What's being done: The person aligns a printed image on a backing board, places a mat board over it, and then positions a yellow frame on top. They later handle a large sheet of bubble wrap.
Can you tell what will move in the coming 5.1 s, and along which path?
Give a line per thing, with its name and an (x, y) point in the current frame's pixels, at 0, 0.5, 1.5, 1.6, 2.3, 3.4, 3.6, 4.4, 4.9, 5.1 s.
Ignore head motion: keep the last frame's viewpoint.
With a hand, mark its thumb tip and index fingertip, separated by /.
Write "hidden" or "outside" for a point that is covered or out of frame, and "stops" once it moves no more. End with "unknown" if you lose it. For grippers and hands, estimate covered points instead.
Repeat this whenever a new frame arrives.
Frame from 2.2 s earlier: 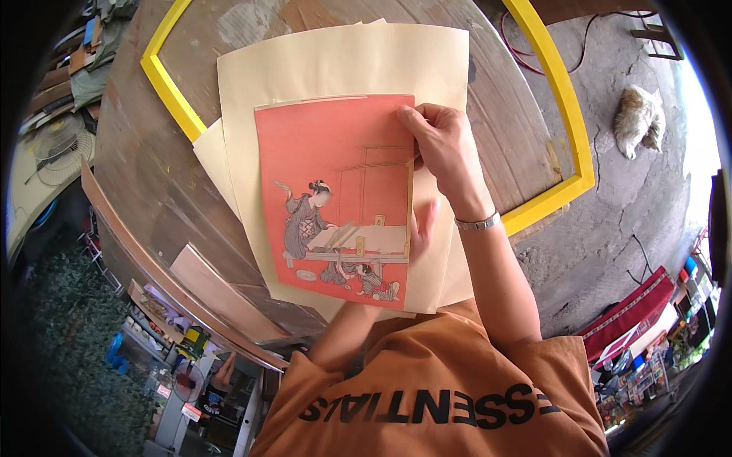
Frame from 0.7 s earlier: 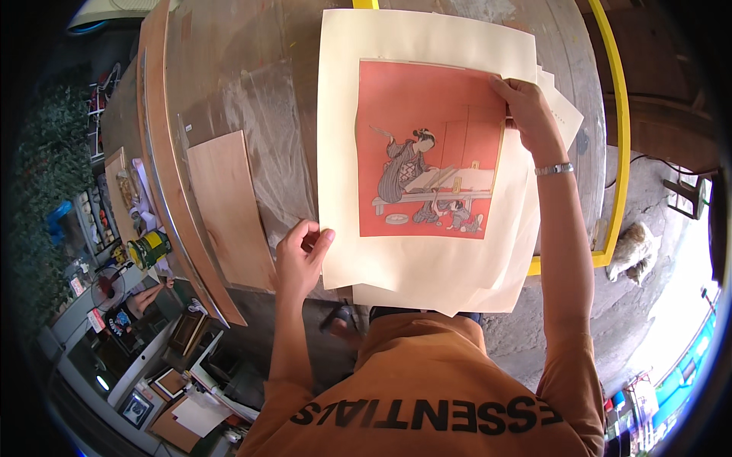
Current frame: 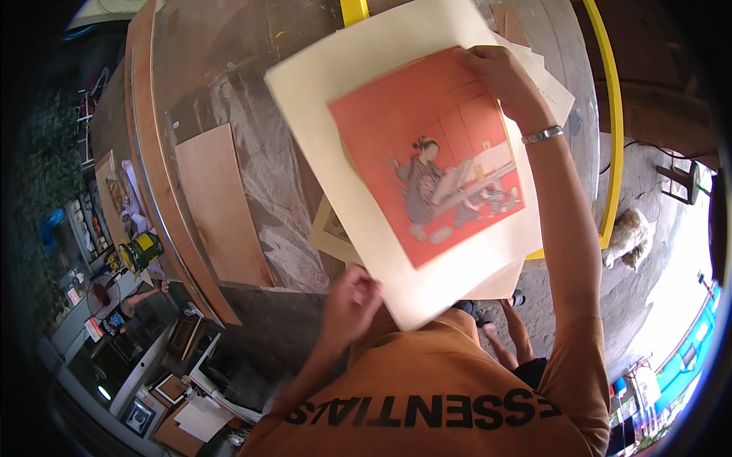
red Japanese art print: (432, 158) (441, 207) stops
cream backing sheet: (417, 160) (433, 197) stops
left hand: (380, 281)/(378, 278) (413, 114)/(415, 106) (414, 103)/(437, 91) (414, 103)/(437, 91) (415, 106)/(433, 92) (402, 127)/(419, 107) (400, 127)/(414, 110) (399, 127)/(419, 107) stops
right hand: (456, 56)/(459, 71) (433, 115)/(446, 124) (436, 112)/(444, 123) (437, 112)/(444, 123) (438, 120)/(445, 124) (433, 137)/(445, 140) (431, 135)/(443, 136) (436, 138)/(440, 136) (440, 140)/(447, 140) (442, 142)/(448, 140)

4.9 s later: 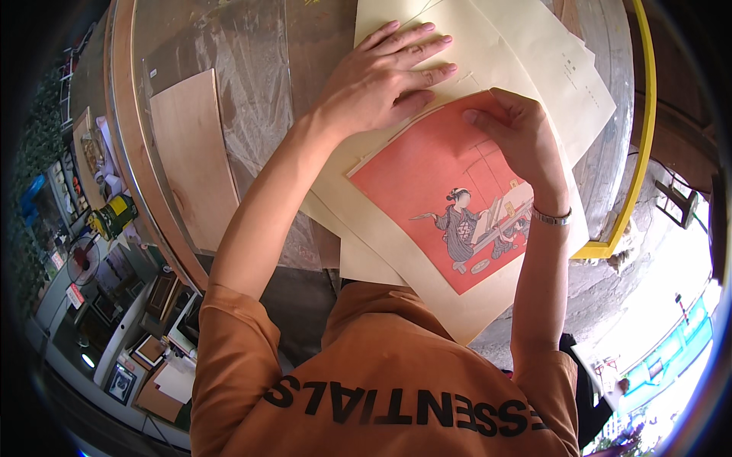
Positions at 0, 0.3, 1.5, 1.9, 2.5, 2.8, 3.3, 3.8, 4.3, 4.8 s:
red Japanese art print: (456, 191) (457, 192) (472, 185) (472, 190) (484, 192) (496, 200) (519, 237) (567, 263) (614, 316) (609, 319)
cream backing sheet: (446, 178) (448, 178) (445, 152) (443, 147) (458, 126) (458, 126) (458, 126) (456, 141) (460, 148) (409, 147)
left hand: (419, 91)/(453, 73) (421, 91)/(456, 71) (429, 98)/(454, 63) (420, 107)/(447, 73) (408, 103)/(425, 86) (414, 137)/(414, 115) (434, 193)/(434, 176) (347, 151)/(326, 131) (323, 125)/(310, 120) (256, 69)/(252, 62)
right hand: (472, 115)/(479, 116) (474, 118)/(480, 116) (498, 122)/(498, 116) (503, 134)/(508, 131) (523, 143)/(522, 131) (540, 161)/(537, 151) (590, 249)/(593, 230) (610, 318)/(607, 312) (615, 375)/(619, 366) (606, 375)/(611, 365)

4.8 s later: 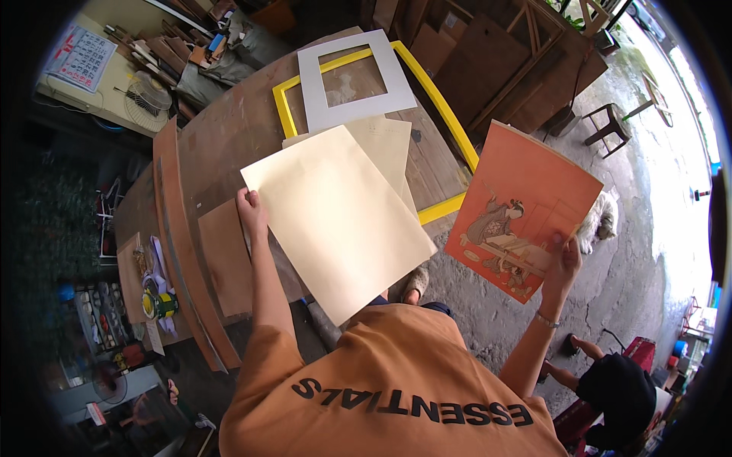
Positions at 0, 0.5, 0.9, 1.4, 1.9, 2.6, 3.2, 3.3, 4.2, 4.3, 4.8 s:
red Japanese art print: (522, 214) (408, 193) (355, 197) (355, 207) (352, 213) (350, 207) stops
cream backing sheet: (336, 217) (343, 201) (358, 196) stops
white mat board: (353, 78) (353, 78) (353, 78) (352, 84) (347, 63) (341, 189) (348, 206) stops
left hand: (255, 190)/(253, 189) (304, 140)/(290, 136) (336, 203)/(335, 201) (331, 223)/(323, 224) (325, 228)/(319, 221) (266, 232)/(284, 224) (296, 228)/(296, 223) stops
right hand: (558, 237)/(555, 229) (444, 193)/(440, 190) (403, 152)/(412, 150) (396, 89)/(418, 79) (399, 42)/(404, 41) (432, 206)/(431, 202) (421, 219)/(424, 218) (421, 220)/(424, 217) (420, 221)/(426, 214) stops

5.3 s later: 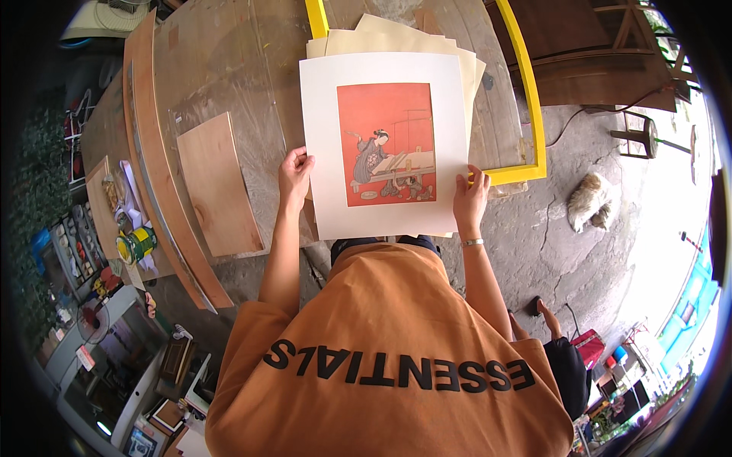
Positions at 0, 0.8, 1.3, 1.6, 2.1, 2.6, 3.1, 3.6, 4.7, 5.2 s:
white mat board: (387, 145) (539, 151) (634, 378) (631, 334) (511, 185) (402, 131) (389, 140) (329, 256) hidden hidden
left hand: (313, 156)/(310, 149) (351, 156)/(323, 141) (376, 144)/(359, 127) (330, 127)/(324, 115) (321, 139)/(320, 133) (312, 171)/(329, 177) (268, 212)/(274, 209) (270, 308)/(273, 303) (280, 388)/(283, 383) (302, 369)/(304, 367)
right hand: (461, 176)/(470, 167) (593, 281)/(597, 270) (594, 358)/(594, 353) (581, 362)/(585, 359) (544, 264)/(547, 255) (412, 205)/(415, 202) (402, 204)/(407, 199) (281, 270)/(282, 262) (218, 358)/(215, 354) (227, 415)/(225, 415)

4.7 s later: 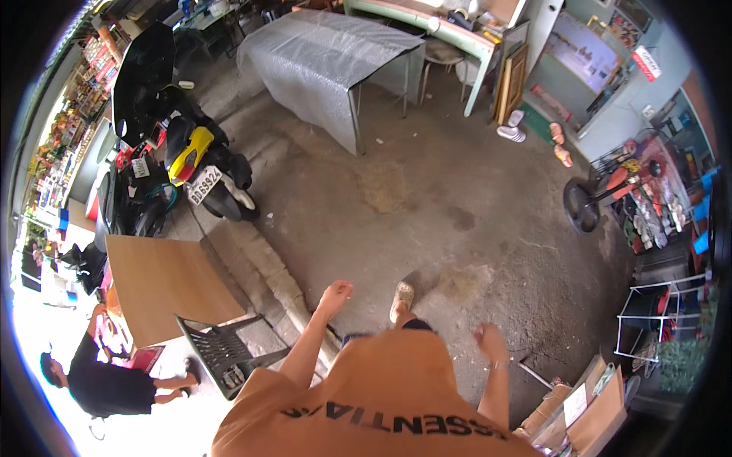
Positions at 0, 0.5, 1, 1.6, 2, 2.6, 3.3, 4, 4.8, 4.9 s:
left hand: (352, 289)/(350, 292) (333, 294)/(332, 293) (356, 88)/(344, 82) (386, 91)/(372, 79) (376, 82)/(370, 76) (359, 91)/(358, 80) (294, 52)/(289, 44) (293, 56)/(288, 48) (279, 59)/(271, 58) (269, 76)/(262, 80)
right hand: (473, 333)/(479, 329) (432, 127)/(435, 118) (423, 78)/(427, 69) (398, 67)/(391, 54) (381, 60)/(381, 51) (382, 65)/(388, 54) (357, 67)/(367, 57) (356, 83)/(371, 77) (356, 114)/(375, 124) (346, 116)/(362, 119)

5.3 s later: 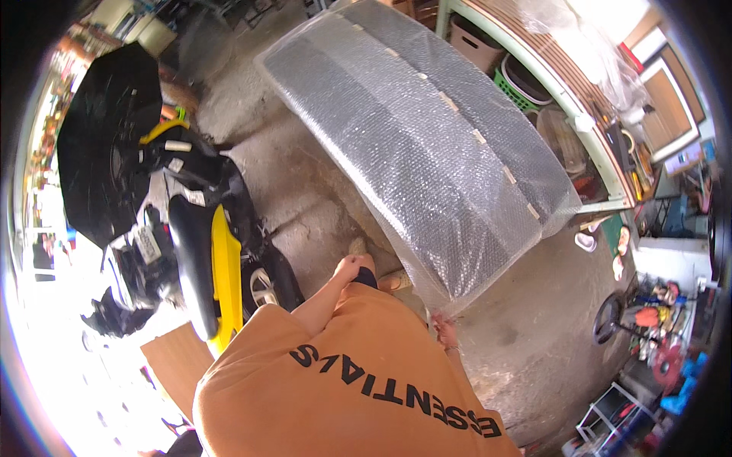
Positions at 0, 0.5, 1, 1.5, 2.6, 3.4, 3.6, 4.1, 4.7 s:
large bubble wrap sheet: (423, 149) (421, 166) (415, 167) (426, 182) (411, 192) (418, 194) (419, 183) (444, 169) (440, 156)
left hand: (362, 255)/(360, 260) (411, 298)/(416, 306) (357, 306)/(365, 294) (311, 347)/(311, 334) (299, 362)/(294, 355) (299, 366)/(298, 360) (330, 345)/(328, 341) (377, 302)/(374, 302) (404, 190)/(381, 169)
right hand: (437, 315)/(437, 311) (440, 310)/(435, 310) (448, 313)/(442, 314) (496, 290)/(487, 294) (494, 299)/(493, 300) (485, 317)/(486, 319) (491, 316)/(491, 318) (511, 315)/(514, 312) (532, 211)/(547, 190)

